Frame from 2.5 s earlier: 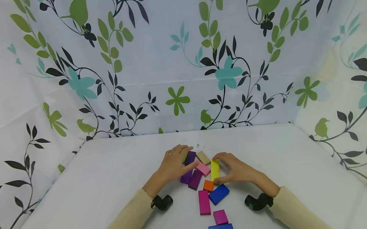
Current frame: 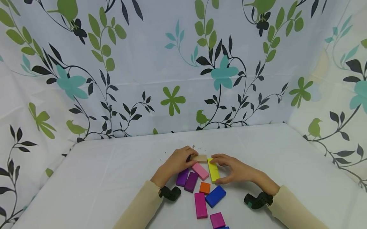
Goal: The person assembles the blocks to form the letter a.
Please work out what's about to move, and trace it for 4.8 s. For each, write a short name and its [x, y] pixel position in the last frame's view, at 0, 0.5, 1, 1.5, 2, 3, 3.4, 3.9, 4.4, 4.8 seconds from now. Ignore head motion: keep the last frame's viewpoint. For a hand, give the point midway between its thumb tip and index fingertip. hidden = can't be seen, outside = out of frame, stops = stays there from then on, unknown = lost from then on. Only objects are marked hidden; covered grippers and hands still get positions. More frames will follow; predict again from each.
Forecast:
left hand: [194, 158] [195, 158] [195, 157] [194, 156] [189, 155] [186, 161] stops

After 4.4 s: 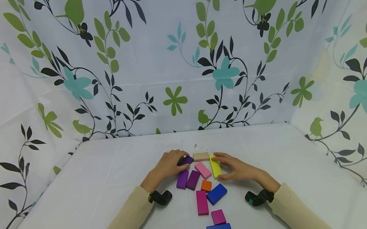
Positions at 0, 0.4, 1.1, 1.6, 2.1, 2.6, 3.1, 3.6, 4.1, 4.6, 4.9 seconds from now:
left hand: [186, 160] [186, 160] [189, 159] [197, 164] [200, 170] [203, 180] [204, 184] [204, 185] [206, 186] [208, 184] [209, 184]

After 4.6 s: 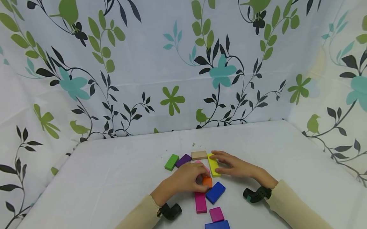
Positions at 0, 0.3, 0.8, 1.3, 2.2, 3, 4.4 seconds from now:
small orange block: [208, 183] [209, 182] [214, 182] [216, 181] stops
light pink block: [203, 165] [203, 165] [203, 165] [203, 165] [203, 165] [206, 174] [205, 173]
left hand: [206, 183] [207, 183] [213, 182] [213, 182] [214, 180] [208, 176] [201, 171]

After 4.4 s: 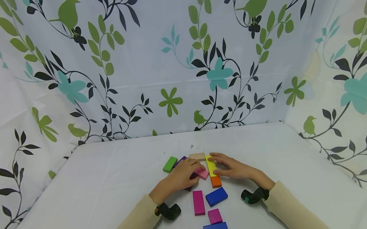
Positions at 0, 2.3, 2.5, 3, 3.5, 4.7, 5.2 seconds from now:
light pink block: [201, 173] [202, 182] stops
plum purple block: [189, 189] [182, 197] [182, 197] [182, 197] [182, 197] [185, 192] [184, 191]
left hand: [199, 173] [201, 183] [201, 183] [202, 183] [198, 178] [186, 192] [184, 191]

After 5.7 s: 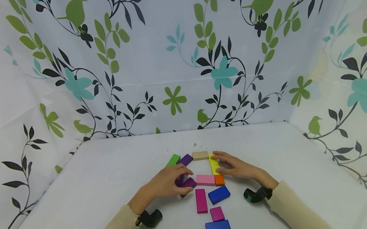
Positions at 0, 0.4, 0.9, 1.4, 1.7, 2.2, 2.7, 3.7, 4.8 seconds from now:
plum purple block: [188, 184] [188, 186] [188, 186] [188, 186] [188, 186] [187, 188] [187, 188] [190, 192] [190, 192]
left hand: [190, 182] [196, 179] [197, 181] [192, 184] [191, 186] [189, 188] [188, 189] [188, 185] [197, 200]

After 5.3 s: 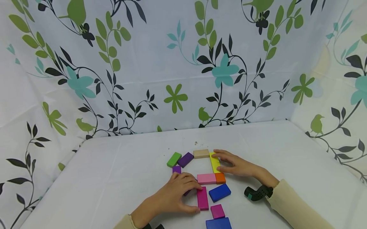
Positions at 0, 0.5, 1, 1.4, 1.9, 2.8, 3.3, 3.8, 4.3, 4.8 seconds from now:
long magenta block: [202, 198] [200, 203] [194, 209] [192, 212] [187, 213] [178, 209] [179, 207] stops
left hand: [199, 199] [196, 204] [191, 210] [188, 213] [183, 214] [174, 210] [176, 209] [176, 203] [172, 188] [175, 178]

